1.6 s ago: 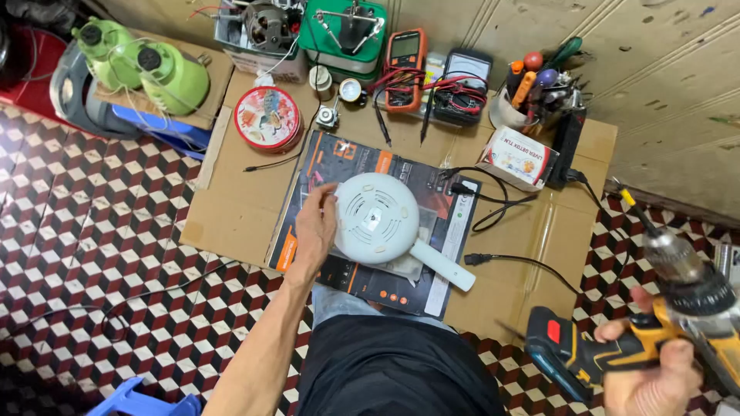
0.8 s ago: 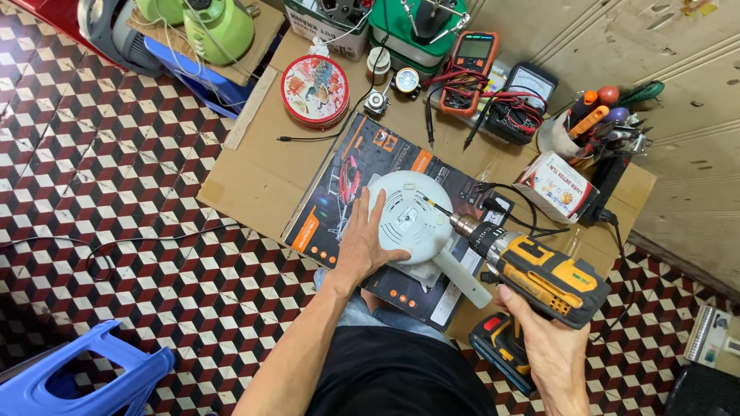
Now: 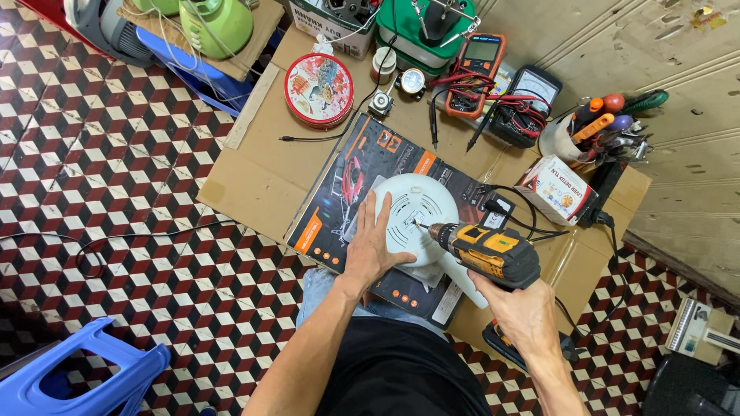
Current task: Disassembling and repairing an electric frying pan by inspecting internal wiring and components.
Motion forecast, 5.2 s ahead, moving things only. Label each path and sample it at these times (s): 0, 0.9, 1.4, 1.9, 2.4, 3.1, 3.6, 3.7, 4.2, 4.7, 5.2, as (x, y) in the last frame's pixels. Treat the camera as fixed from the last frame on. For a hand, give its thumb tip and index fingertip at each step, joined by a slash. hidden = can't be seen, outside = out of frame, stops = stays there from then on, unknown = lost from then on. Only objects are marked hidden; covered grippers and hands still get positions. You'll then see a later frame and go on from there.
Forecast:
yellow and black cordless drill: (495, 259) (463, 234) (452, 237) (456, 238) (459, 242) (464, 249) (488, 272) (504, 287) (477, 271) (471, 268) (535, 305)
left hand: (413, 264)/(387, 195) (413, 265)/(385, 196) (410, 263)/(383, 195) (409, 263)/(383, 195) (410, 231)/(409, 211) (414, 229)/(413, 219) (418, 226)/(414, 221) (418, 228)/(410, 223) (410, 224)/(411, 216) stops
right hand: (474, 277)/(482, 264) (451, 258)/(458, 236) (443, 259)/(462, 251) (445, 260)/(452, 240) (445, 265)/(456, 254) (448, 269)/(461, 265) (457, 294)/(468, 282) (467, 303)/(476, 292) (449, 286)/(458, 283) (445, 286)/(455, 284) (496, 306)/(498, 300)

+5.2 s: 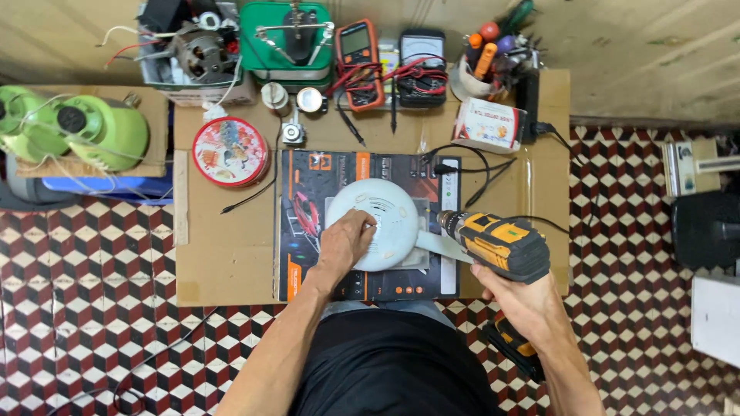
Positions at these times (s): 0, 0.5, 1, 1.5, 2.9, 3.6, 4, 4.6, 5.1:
white electric frying pan: (373, 224) (392, 213) (397, 210) (397, 209) (380, 217) (377, 219) (377, 220) (380, 219) (373, 221)
yellow and black cordless drill: (503, 250) (580, 265) (590, 250) (557, 232) (552, 226) stops
left hand: (373, 230)/(372, 224) (388, 219)/(382, 213) (389, 215)/(382, 210) (393, 216)/(385, 211) (388, 222)/(384, 218) (414, 252)/(392, 216) (413, 254)/(391, 217) (397, 239)/(388, 213) (357, 226)/(349, 218)
right hand: (474, 267)/(475, 258) (528, 282)/(524, 271) (565, 248)/(557, 238) (531, 234)/(525, 236) (469, 242)/(472, 240) (468, 244)/(470, 241) (468, 243)/(470, 241) (475, 245)/(472, 246) (491, 246)/(491, 242)

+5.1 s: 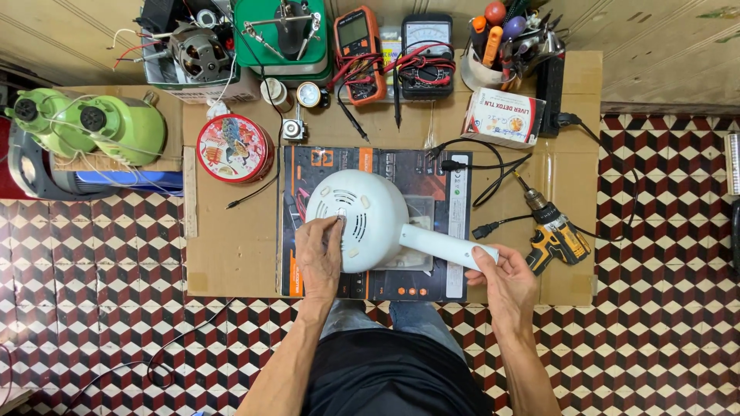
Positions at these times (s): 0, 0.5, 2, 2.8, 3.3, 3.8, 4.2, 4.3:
left hand: (341, 226)/(333, 218) (330, 226)/(326, 219) (333, 223)/(328, 218) (338, 228)/(336, 229) (338, 229)/(332, 228) (349, 226)/(351, 239) (344, 223)/(342, 236) (347, 229)/(341, 231)
right hand: (478, 251)/(483, 246) (475, 252)/(482, 247) (490, 246)/(484, 245) (467, 240)/(476, 226) (449, 226)/(466, 216) (447, 228)/(463, 216) (455, 228)/(471, 220) (462, 230)/(476, 220)

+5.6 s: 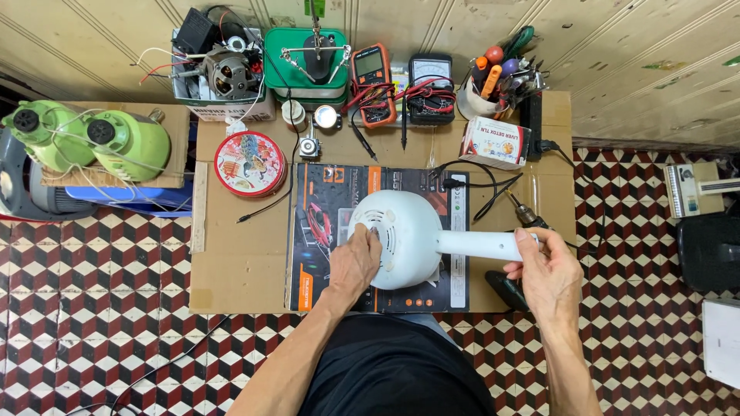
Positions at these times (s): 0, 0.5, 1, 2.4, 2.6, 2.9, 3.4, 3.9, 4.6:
white electric frying pan: (395, 238) (403, 240) (403, 242) (405, 241) (404, 241) (407, 239) (408, 247) (403, 256) (399, 249)
left hand: (375, 234)/(365, 243) (390, 233)/(379, 246) (389, 236)/(382, 251) (361, 240)/(365, 234) (362, 242)/(365, 236) (356, 238)/(359, 232) (267, 178)/(265, 177) (239, 167)/(220, 158) (233, 187)/(234, 189)
right hand: (521, 235)/(520, 235) (540, 244)/(533, 242) (540, 247)/(532, 244) (542, 245)/(535, 241) (541, 244)/(534, 241) (541, 239)/(536, 238) (527, 257)/(521, 255) (503, 267)/(493, 269) (486, 249)/(483, 252)

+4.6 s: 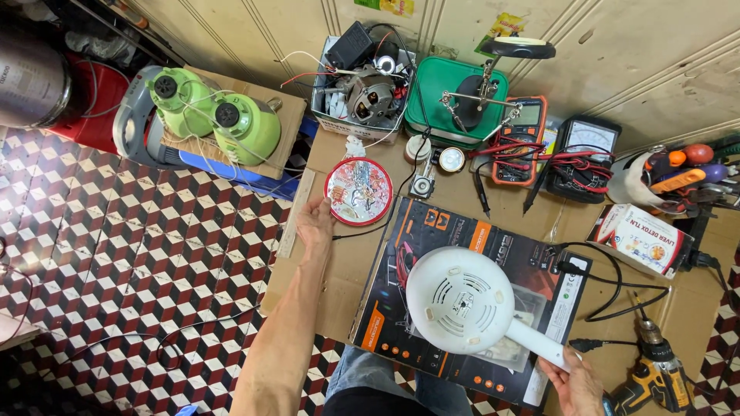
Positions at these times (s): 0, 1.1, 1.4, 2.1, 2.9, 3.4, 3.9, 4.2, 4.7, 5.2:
white electric frying pan: (460, 299) (456, 279) stops
round red patterned tin lid: (358, 191) (356, 214) (357, 216) (358, 221) (365, 216) (365, 216) (389, 215) (401, 214) (396, 271) (364, 315)
round red tin of small parts: (358, 194) (356, 217) (357, 219) (358, 224) (365, 220) (365, 219) (378, 220) (391, 221) (367, 207) (370, 210)
left hand: (328, 198)/(327, 199) (333, 211)/(321, 199) (336, 205)/(325, 204) (330, 210)/(324, 209) (333, 216)/(331, 219) (338, 227)/(333, 229) (336, 206)/(345, 211) (350, 193)/(362, 207) (325, 202)/(322, 205) (340, 307)/(342, 304)
right hand: (569, 348)/(561, 347) (366, 228)/(367, 220) (367, 225)/(368, 221) (377, 237)/(394, 219) (378, 235)/(390, 214) (389, 219)/(394, 200) (358, 208)/(352, 203) (357, 206)/(348, 195) (388, 236)/(387, 239) (378, 302)/(372, 307)

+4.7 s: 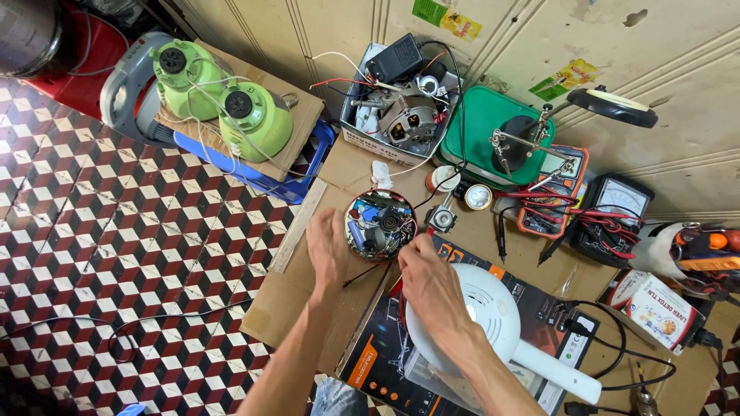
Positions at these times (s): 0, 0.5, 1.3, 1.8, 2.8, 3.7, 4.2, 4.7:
round red patterned tin lid: (406, 303) (357, 334) (366, 302) (361, 297) stops
metal thermostat with black knob: (442, 218) (442, 218) (449, 224) (459, 334) (515, 368) (498, 345) (506, 351) (521, 350)
left hand: (340, 215)/(334, 215) (334, 323)/(336, 319) (361, 278)/(351, 262) (435, 321)/(446, 326) (510, 360)/(511, 333) (477, 329)/(507, 317) (495, 295)/(502, 319) (511, 312)/(522, 326)
right hand: (406, 268)/(406, 271) (379, 330)/(372, 334) (445, 238)/(455, 210) (458, 361)/(461, 312) (511, 400)/(546, 341) (504, 388)/(543, 357) (526, 401)/(532, 351) (525, 390)/(550, 347)

